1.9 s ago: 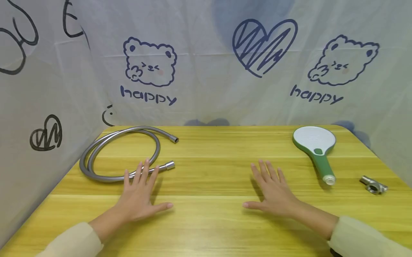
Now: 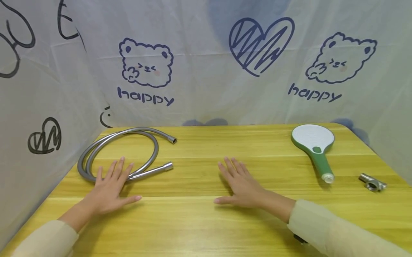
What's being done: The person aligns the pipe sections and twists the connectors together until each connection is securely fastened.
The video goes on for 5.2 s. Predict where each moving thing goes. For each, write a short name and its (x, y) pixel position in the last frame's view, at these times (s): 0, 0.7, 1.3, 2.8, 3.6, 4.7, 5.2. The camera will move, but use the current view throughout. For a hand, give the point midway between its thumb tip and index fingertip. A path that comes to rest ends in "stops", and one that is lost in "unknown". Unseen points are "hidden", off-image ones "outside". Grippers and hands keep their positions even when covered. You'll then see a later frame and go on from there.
left hand: (140, 176) (129, 169) (117, 161) (103, 161) (103, 165) (103, 167) (103, 168)
right hand: (215, 179) (199, 181) (186, 180) (160, 175) (157, 176) (152, 175) (149, 176)

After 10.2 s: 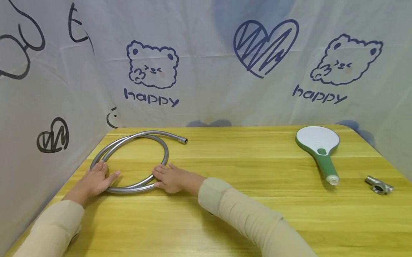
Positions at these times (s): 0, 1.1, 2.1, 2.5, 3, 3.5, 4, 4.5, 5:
coiled silver shower hose: (134, 162) (137, 164) (141, 164) (142, 165) (143, 165) (145, 165) (146, 165) (148, 167) (152, 167)

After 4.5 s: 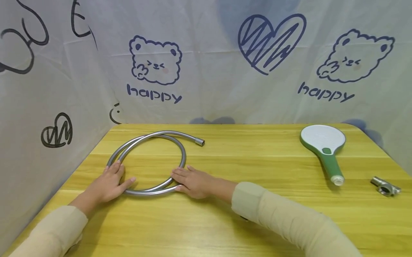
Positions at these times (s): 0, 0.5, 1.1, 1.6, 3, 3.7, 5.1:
coiled silver shower hose: (151, 163) (154, 164) (158, 164) (160, 165) hidden hidden (181, 166)

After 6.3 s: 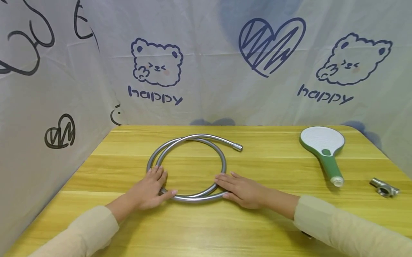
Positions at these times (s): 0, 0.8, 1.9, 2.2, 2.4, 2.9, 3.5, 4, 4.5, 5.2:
coiled silver shower hose: (190, 168) (195, 170) (199, 172) (200, 173) (201, 174) (204, 176) (206, 177) stops
right hand: (217, 185) (223, 186) (229, 188) (231, 189) (232, 190) (235, 192) (238, 195) (238, 195) (245, 190) (265, 175)

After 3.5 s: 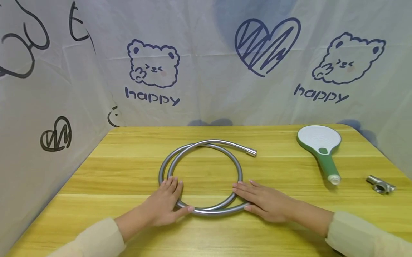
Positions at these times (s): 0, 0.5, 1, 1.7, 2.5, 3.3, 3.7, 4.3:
right hand: (236, 195) (236, 195) (243, 189) (263, 174) (284, 169) (299, 167) (304, 167) (314, 166)

